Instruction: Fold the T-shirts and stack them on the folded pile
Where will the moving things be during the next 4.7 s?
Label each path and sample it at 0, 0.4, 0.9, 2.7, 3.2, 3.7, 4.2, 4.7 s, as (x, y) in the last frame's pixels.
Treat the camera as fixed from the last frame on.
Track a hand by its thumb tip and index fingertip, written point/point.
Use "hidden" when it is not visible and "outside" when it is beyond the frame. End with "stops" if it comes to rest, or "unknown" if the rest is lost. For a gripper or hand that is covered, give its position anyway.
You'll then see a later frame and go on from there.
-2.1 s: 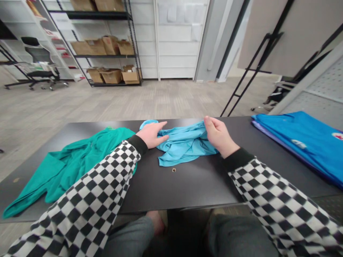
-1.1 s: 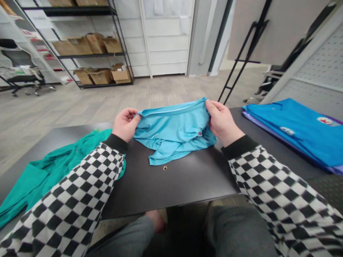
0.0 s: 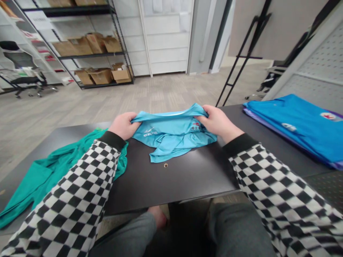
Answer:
light blue T-shirt: (171, 130) (171, 127) (171, 128) (176, 158) (153, 216) (194, 161) (186, 161) (189, 162)
left hand: (142, 123)/(140, 125) (141, 110)/(136, 115) (137, 114)/(130, 124) (129, 172)/(136, 159) (99, 184)/(109, 183) (153, 125)/(150, 132) (156, 117)/(151, 122) (173, 132)/(167, 123)
right hand: (194, 117)/(198, 118) (195, 108)/(197, 110) (192, 122)/(194, 121) unknown

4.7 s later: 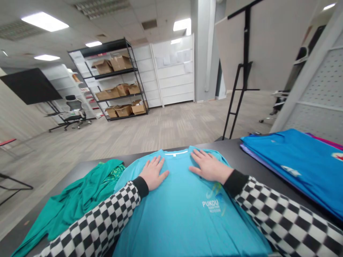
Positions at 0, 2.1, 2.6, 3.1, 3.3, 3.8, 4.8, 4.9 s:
light blue T-shirt: (182, 206) (203, 189) (190, 210) (188, 206) (190, 205) (194, 201) (175, 209) (174, 206)
right hand: (190, 163)/(191, 152) (276, 151)/(255, 154) (211, 154)/(216, 159) (208, 146)/(216, 149) (219, 155)/(230, 158) (225, 158)/(231, 157) (221, 153)/(226, 154) (224, 151)/(230, 154)

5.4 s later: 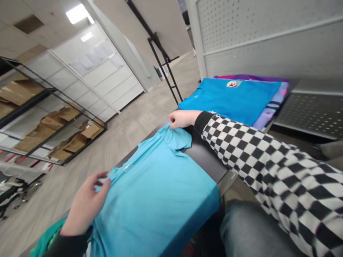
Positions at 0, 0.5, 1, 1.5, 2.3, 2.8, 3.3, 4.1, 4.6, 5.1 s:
light blue T-shirt: (155, 196) (161, 197) (167, 199) (168, 194) (166, 193) (165, 194) (165, 193) (165, 194) (165, 195) (162, 196)
left hand: (111, 180)/(108, 176) (167, 137)/(163, 132) (168, 140)/(165, 131) (153, 136)/(155, 135) (163, 141)/(157, 133) (161, 140)/(157, 133) (158, 139)/(155, 133) (169, 142)/(165, 133) stops
right hand: (172, 130)/(172, 126) (176, 120)/(180, 119) (166, 124)/(167, 124) (172, 139)/(169, 127) (164, 144)/(161, 133) (161, 142)/(159, 134) (161, 144)/(158, 135) (174, 130)/(177, 126) (185, 135)/(187, 128) (173, 150)/(177, 143)

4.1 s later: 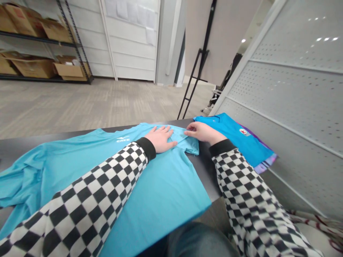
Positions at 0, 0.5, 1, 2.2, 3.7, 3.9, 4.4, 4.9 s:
light blue T-shirt: (140, 187) (140, 188) (140, 189) (147, 187) (110, 166) (124, 178) (129, 188) (130, 184)
left hand: (177, 142)/(173, 130) (176, 140)/(172, 129) (178, 141)/(174, 129) (169, 135)/(160, 124) (79, 162)/(74, 142) (75, 163)/(67, 141) (13, 165)/(7, 170) outside
right hand: (184, 133)/(187, 132) (192, 145)/(195, 139) (179, 150)/(183, 146) (173, 139)/(174, 128) (92, 137)/(94, 137) (77, 146)/(79, 139) (69, 149)/(78, 135) (75, 149)/(80, 137)

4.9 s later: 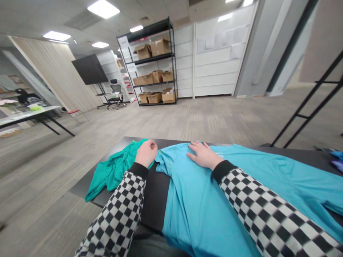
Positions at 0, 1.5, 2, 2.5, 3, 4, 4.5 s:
left hand: (156, 145)/(156, 148) (155, 156)/(157, 154) (160, 148)/(160, 148) (161, 143)/(157, 149) (159, 146)/(156, 147) (176, 159)/(172, 145) (177, 162)/(173, 149)

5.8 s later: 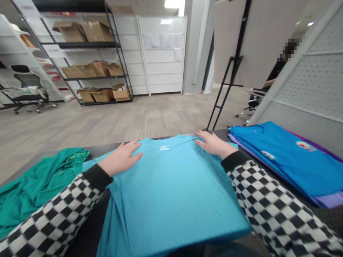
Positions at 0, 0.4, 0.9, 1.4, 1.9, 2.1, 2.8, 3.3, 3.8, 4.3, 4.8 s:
light blue T-shirt: (174, 191) (172, 191) (173, 191) (176, 191) (176, 191) (176, 192) (177, 184) (176, 202) (173, 201) (174, 201) (172, 205)
left hand: (141, 154)/(141, 144) (155, 151)/(151, 141) (165, 148)/(162, 138) (193, 147)/(186, 134) (193, 146)/(186, 134) (193, 145)/(186, 133) outside outside outside outside outside
right hand: (195, 140)/(194, 134) (193, 146)/(195, 136) (198, 144)/(201, 133) (201, 152)/(206, 136) (206, 141)/(205, 137) (204, 142)/(207, 135) (203, 136)/(206, 133) (172, 195)/(167, 176) (169, 198)/(167, 177) (179, 208)/(175, 187) (189, 203)/(185, 183)

